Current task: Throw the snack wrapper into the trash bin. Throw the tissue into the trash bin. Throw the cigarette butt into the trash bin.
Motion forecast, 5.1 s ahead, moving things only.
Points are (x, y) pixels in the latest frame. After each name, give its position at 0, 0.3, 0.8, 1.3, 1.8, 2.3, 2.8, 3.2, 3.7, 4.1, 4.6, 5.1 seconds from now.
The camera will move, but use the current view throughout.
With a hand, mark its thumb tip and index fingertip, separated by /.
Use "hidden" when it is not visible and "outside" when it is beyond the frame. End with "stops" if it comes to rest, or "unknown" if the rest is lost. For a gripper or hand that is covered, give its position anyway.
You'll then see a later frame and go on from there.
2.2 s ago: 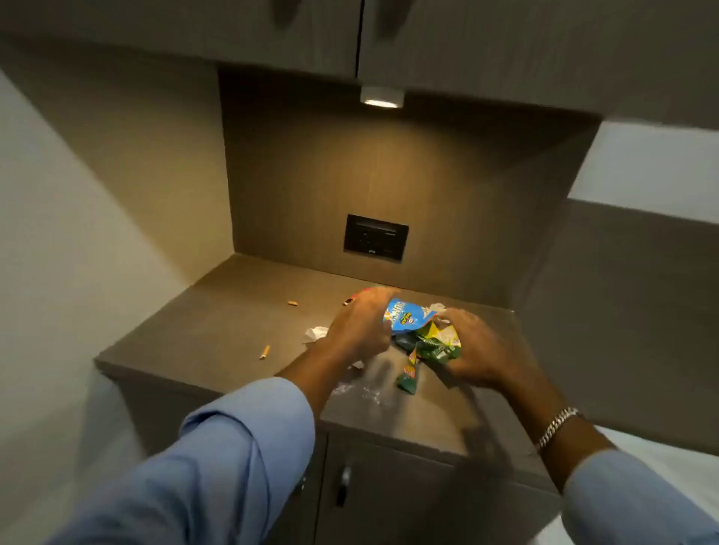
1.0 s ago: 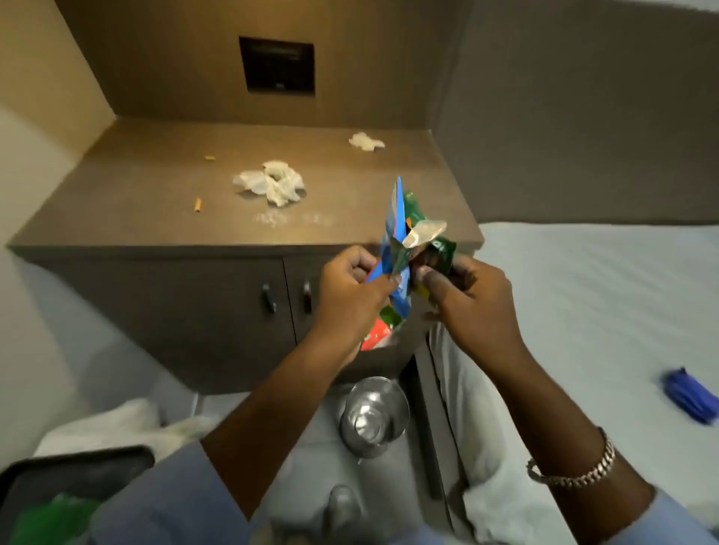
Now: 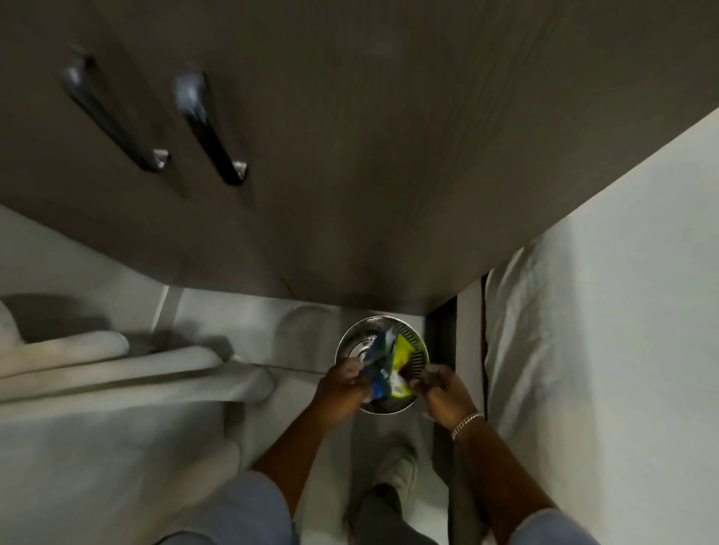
blue snack wrapper: (377, 365) (360, 353) stops
green and yellow snack wrapper: (401, 365) (385, 360) stops
large crumpled white tissue: outside outside outside outside hidden (422, 374) (382, 376) (376, 391) stops
small white tissue: outside outside outside outside hidden (473, 340) hidden hidden hidden hidden hidden hidden
long cigarette butt: outside outside outside outside outside outside outside outside outside outside outside (270, 79)
left hand: (383, 390)/(378, 375) (373, 368)/(380, 344) unknown
right hand: (413, 386)/(422, 372) (446, 389)/(449, 362) unknown

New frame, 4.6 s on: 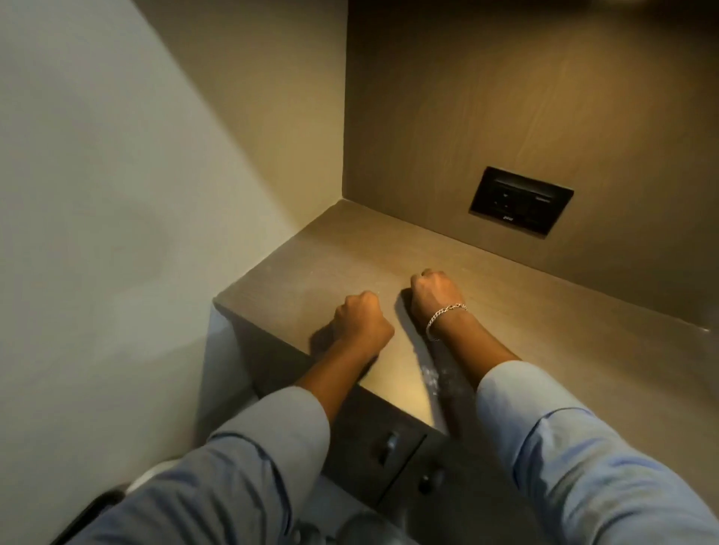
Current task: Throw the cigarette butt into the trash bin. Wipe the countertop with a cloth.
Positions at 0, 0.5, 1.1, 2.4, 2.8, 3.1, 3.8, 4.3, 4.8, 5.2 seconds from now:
long cigarette butt: (447, 467) outside hidden hidden hidden hidden hidden hidden hidden hidden
green cloth: outside outside hidden outside outside outside outside (548, 374) outside (445, 314)
left hand: (381, 323)/(376, 317) outside outside outside outside outside outside outside outside outside
right hand: (416, 291)/(423, 289) outside outside outside outside outside outside (570, 422)/(564, 380) outside (462, 360)/(450, 314)

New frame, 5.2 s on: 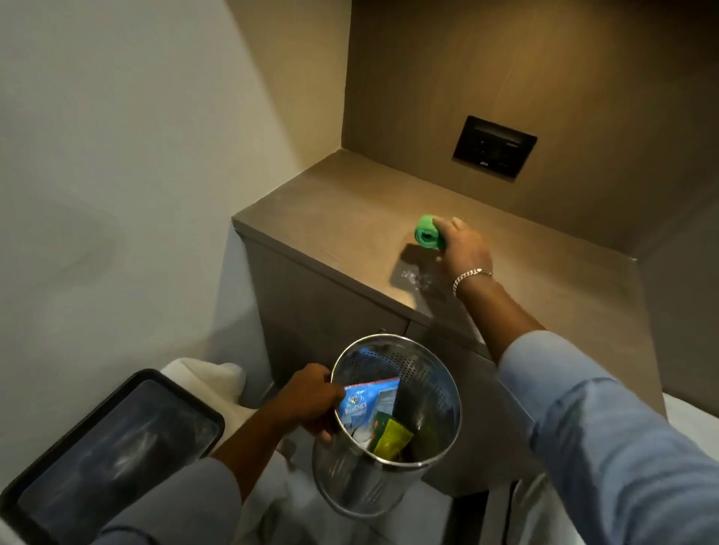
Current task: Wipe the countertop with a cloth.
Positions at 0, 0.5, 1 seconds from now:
green cloth: (428, 233) (384, 437) (417, 521)
metal trash bin: (390, 416) (395, 426) (411, 505)
left hand: (343, 399)/(338, 403) (350, 428)/(349, 420) (385, 515)/(380, 504)
right hand: (440, 261)/(432, 226) (397, 463)/(377, 415) (427, 542)/(419, 506)

